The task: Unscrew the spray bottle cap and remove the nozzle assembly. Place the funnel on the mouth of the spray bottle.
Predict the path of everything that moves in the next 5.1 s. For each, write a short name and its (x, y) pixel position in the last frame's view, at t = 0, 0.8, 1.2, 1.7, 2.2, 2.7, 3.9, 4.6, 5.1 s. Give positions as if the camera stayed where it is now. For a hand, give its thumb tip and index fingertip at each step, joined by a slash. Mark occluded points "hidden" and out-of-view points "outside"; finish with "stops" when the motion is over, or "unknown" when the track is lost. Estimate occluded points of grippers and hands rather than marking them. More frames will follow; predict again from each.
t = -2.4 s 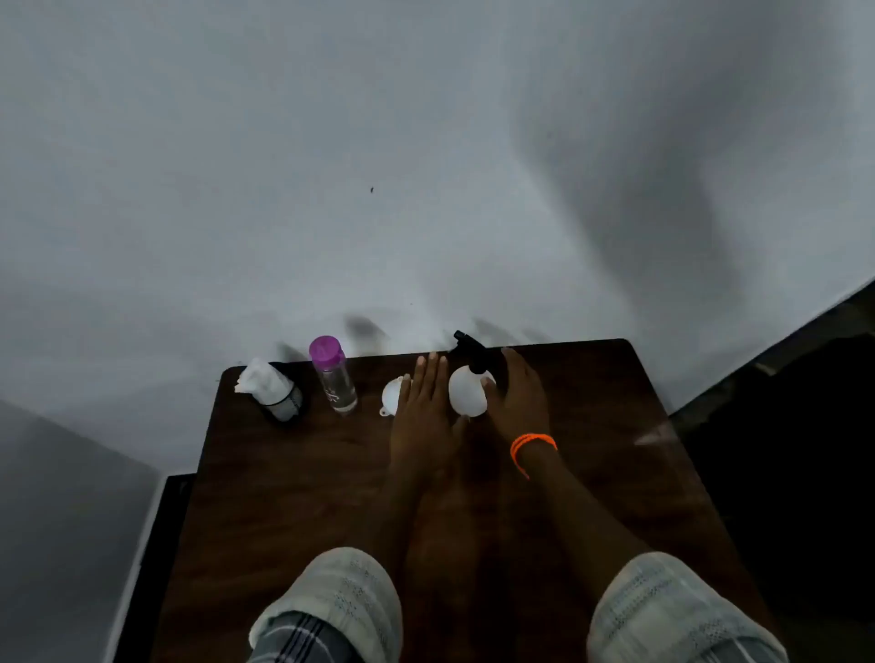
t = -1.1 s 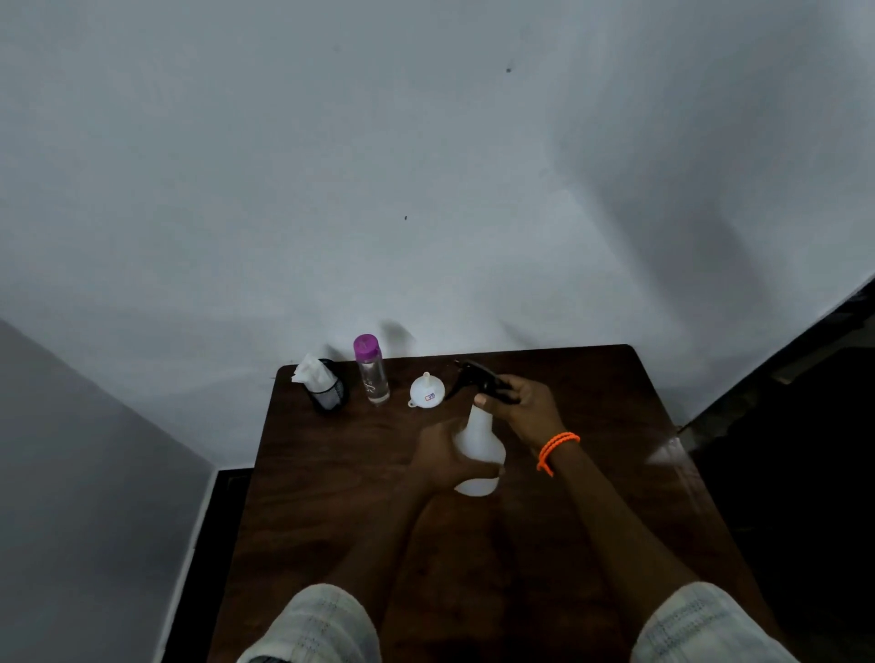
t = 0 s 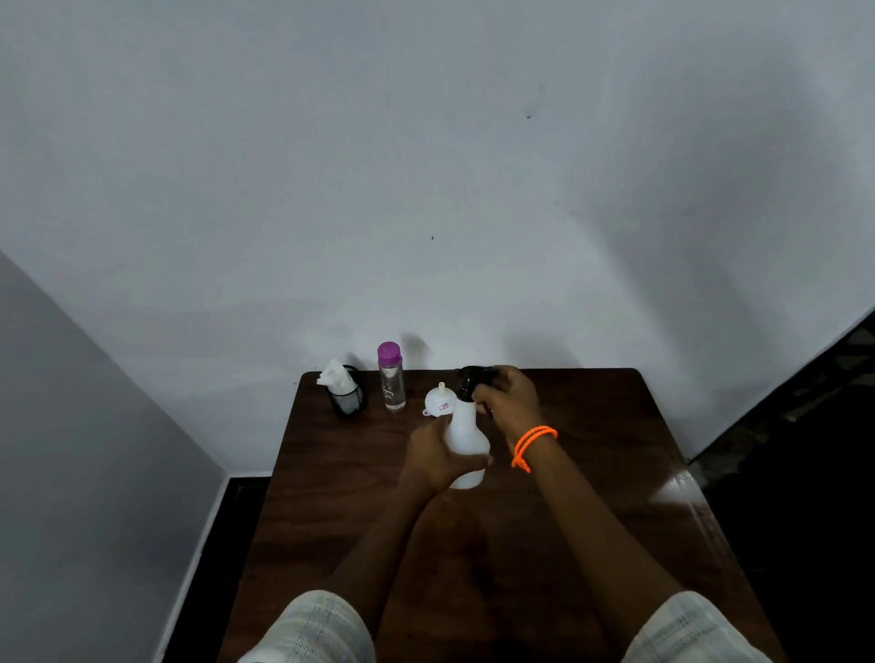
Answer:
white plastic spray bottle: (466, 447) (475, 457) (471, 459) (461, 463) (455, 465) (450, 472) (441, 485) stops
black spray nozzle with tube: (474, 379) (478, 378) (464, 383) (509, 328) (547, 358) (544, 361) (484, 463) (478, 470) (485, 472)
left hand: (492, 460)/(465, 434) (496, 473)/(470, 437) (493, 478)/(471, 434) (479, 497)/(461, 440) (465, 500)/(449, 450) (458, 506)/(443, 446) (452, 507)/(432, 462) (414, 506)/(395, 462) (427, 423)/(424, 408)
right hand: (474, 395)/(482, 380) (457, 406)/(475, 399) (456, 412)/(459, 391) (489, 342)/(498, 341) (524, 362)/(544, 373) (518, 368)/(538, 377) (467, 470)/(485, 468) (478, 451)/(487, 454) (456, 415)/(458, 406)

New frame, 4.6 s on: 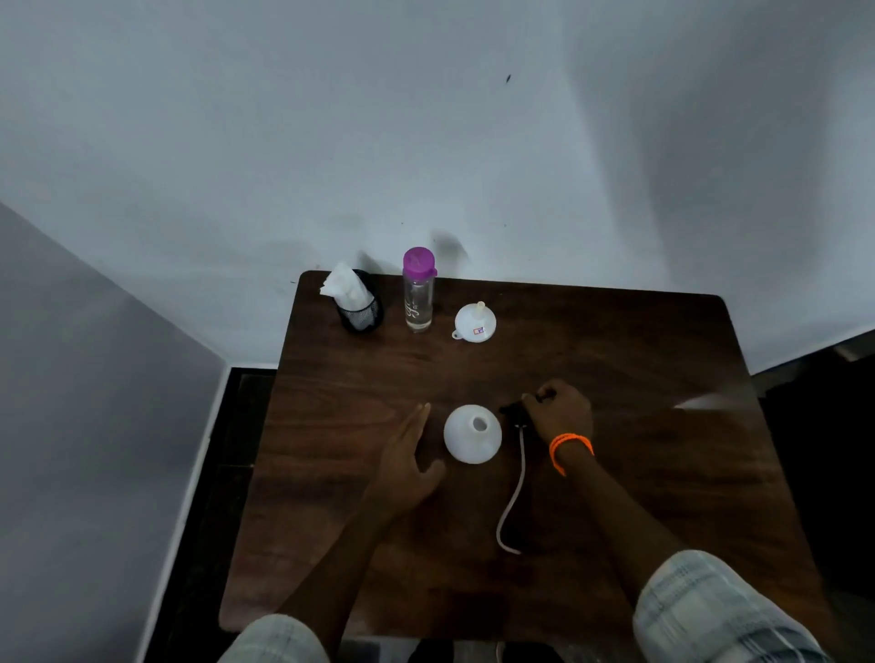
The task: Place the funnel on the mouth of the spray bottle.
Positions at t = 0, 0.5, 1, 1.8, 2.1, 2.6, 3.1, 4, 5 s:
white plastic funnel: (474, 323) (474, 323) (478, 323) (532, 324) (523, 367) (500, 399) (489, 413) stops
left hand: (444, 460)/(422, 405) (462, 356)/(458, 335) (468, 342)/(464, 319) (495, 330)/(496, 309) (478, 366)/(492, 347) (466, 401)/(465, 376) (454, 421)/(459, 400) (443, 405)/(441, 391) (442, 276)/(425, 276)
right hand: (524, 398)/(536, 403) (497, 346)/(499, 334) (491, 337)/(490, 317) (600, 312)/(557, 316) (566, 334)/(551, 341) (526, 406)/(530, 392) (515, 419)/(519, 404) (507, 392)/(519, 385) (433, 321)/(432, 286)

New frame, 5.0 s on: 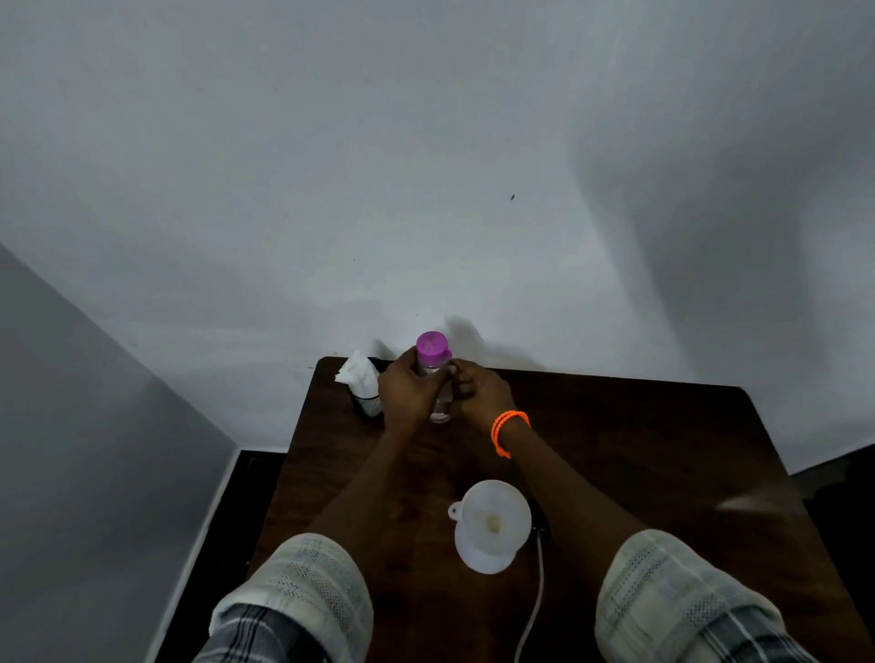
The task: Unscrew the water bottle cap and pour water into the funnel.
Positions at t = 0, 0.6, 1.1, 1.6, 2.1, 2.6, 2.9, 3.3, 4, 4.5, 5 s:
clear water bottle: (439, 392) (510, 385) (574, 452) (577, 471) (586, 430) (584, 443) (562, 463) (566, 461) (572, 464) (555, 471) (581, 461)
purple bottle cap: (433, 347) (507, 305) (583, 338) (605, 377) (599, 328) (604, 357) (593, 367) (582, 380) (589, 382) (577, 368) hidden
left hand: (453, 366)/(437, 366) (524, 336)/(501, 289) (556, 359)/(580, 297) (628, 416)/(606, 357) (656, 348)/(574, 328) (636, 382)/(598, 316) (640, 364)/(640, 358) (594, 399)/(600, 339) (589, 423)/(578, 344) (658, 390)/(621, 352) (519, 361)/(499, 339)
right hand: (444, 411)/(444, 376) (494, 388)/(500, 349) (585, 456)/(560, 403) (595, 489)/(567, 438) (576, 442)/(578, 391) (581, 456)/(579, 405) (554, 486)/(555, 434) (560, 478)/(566, 424) (568, 481)/(571, 431) (546, 494)/(552, 444) (573, 498)/(580, 438)

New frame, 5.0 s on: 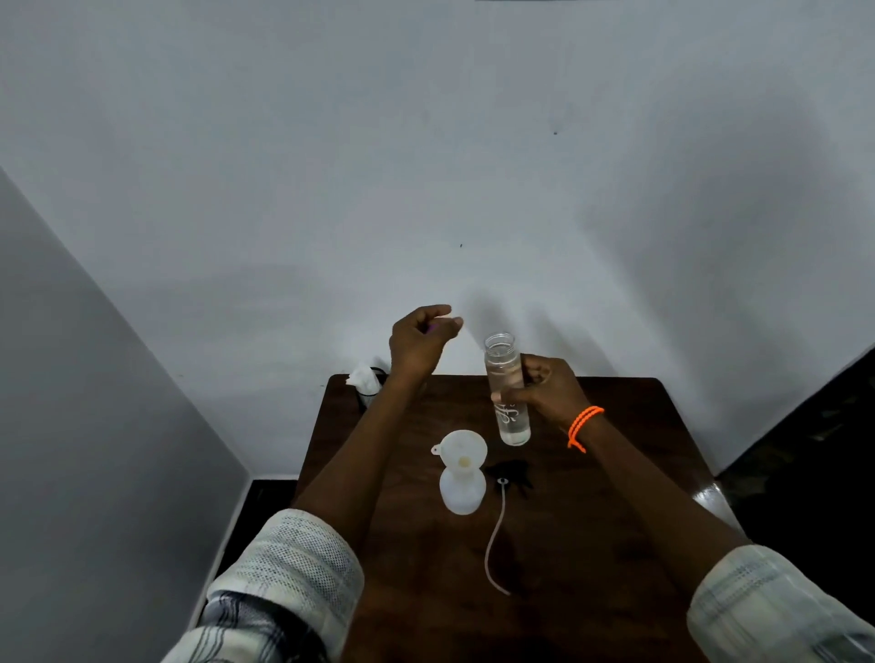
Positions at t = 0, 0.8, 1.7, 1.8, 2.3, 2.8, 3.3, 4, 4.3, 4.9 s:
clear water bottle: (507, 392) (521, 446) (518, 444) (518, 443) (522, 441) (526, 439) (531, 436) (533, 432) (533, 431) (537, 425)
left hand: (460, 325)/(450, 316) (438, 439)/(434, 455) (442, 443)/(437, 458) (442, 443)/(437, 457) (442, 445)/(437, 460) (443, 445)/(440, 460) stops
right hand: (495, 400)/(500, 370) (513, 467)/(506, 425) (511, 462)/(506, 433) (513, 461)/(509, 434) (517, 458)/(511, 425) (521, 456)/(512, 417) (525, 451)/(515, 409) (528, 449)/(515, 408) (530, 446)/(516, 405) (532, 441)/(513, 401)

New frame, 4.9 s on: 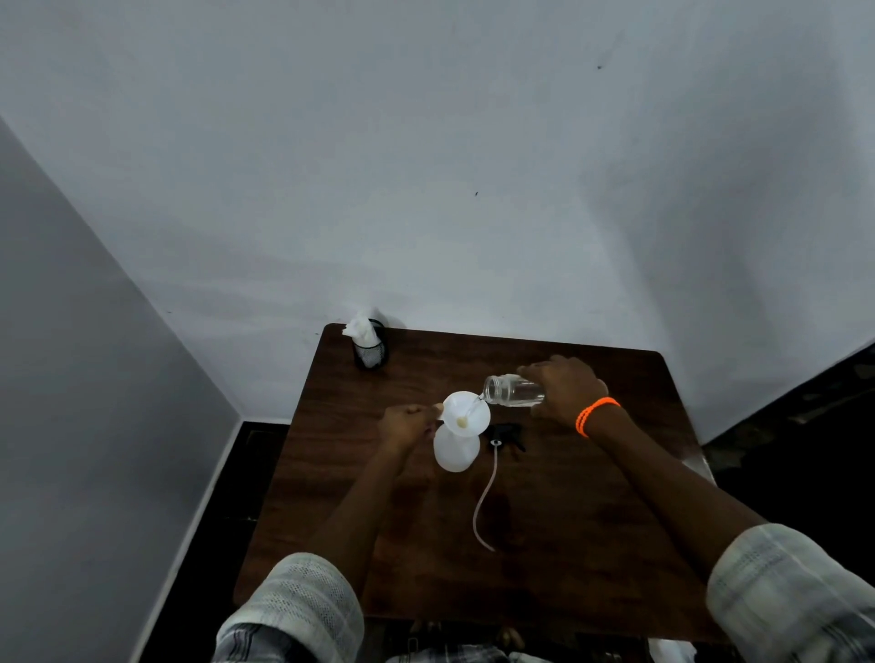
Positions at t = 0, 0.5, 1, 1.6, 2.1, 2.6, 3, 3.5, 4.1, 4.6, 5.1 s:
clear water bottle: (540, 392) (540, 389) (540, 389) (542, 388) (544, 383) (544, 383) (544, 381) (545, 380) (548, 376) stops
right hand: (533, 409)/(517, 367) (533, 406)/(516, 367) (533, 407)/(517, 369) (535, 406)/(517, 367) (538, 401)/(519, 363) (536, 401)/(519, 362) (536, 398)/(518, 360) (537, 395)/(519, 358) (537, 392)/(522, 356) (545, 393)/(527, 360) (546, 393)/(527, 358)

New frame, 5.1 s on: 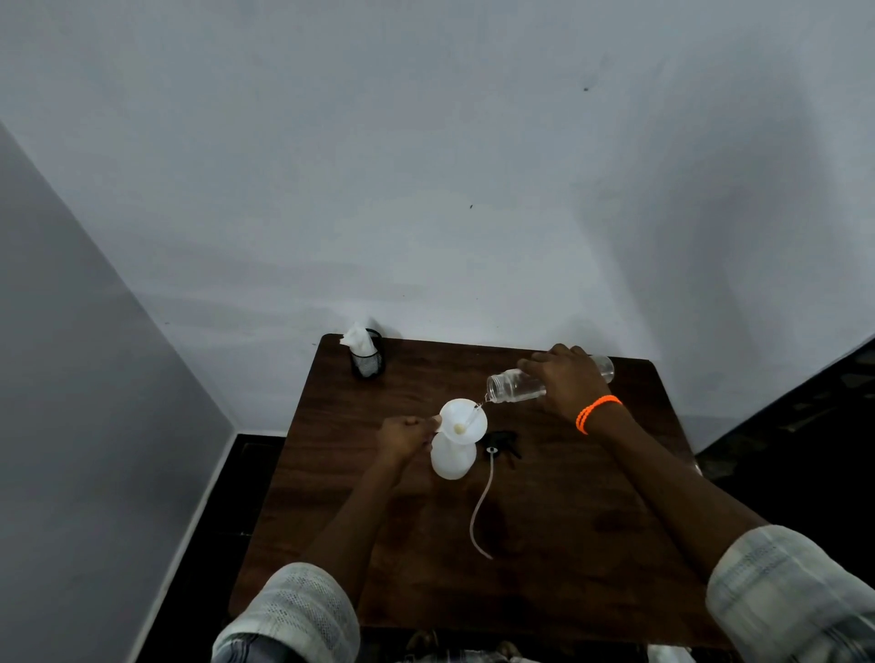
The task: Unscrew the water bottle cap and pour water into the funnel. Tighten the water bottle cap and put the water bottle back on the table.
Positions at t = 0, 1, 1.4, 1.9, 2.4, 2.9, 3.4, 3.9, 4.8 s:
clear water bottle: (545, 380) (539, 384) (521, 382) (488, 377) (480, 370) (480, 368) (480, 364) (477, 360) (463, 346)
purple bottle cap: hidden hidden (406, 401) (478, 293) (483, 306) (491, 303) (490, 297) (486, 291) (468, 280)
left hand: (439, 420)/(434, 437) (420, 402)/(421, 433) (409, 387)/(413, 389) (500, 303)/(479, 273) (495, 325)/(491, 298) (475, 310)/(480, 295) (465, 301)/(475, 289) (470, 295)/(471, 291) (450, 268)/(454, 286)
right hand: (541, 397)/(522, 364) (532, 400)/(516, 366) (517, 398)/(516, 364) (479, 374)/(488, 350) (469, 368)/(480, 351) (470, 364)/(476, 341) (469, 358)/(478, 333) (466, 353)/(475, 331) (455, 338)/(462, 312)

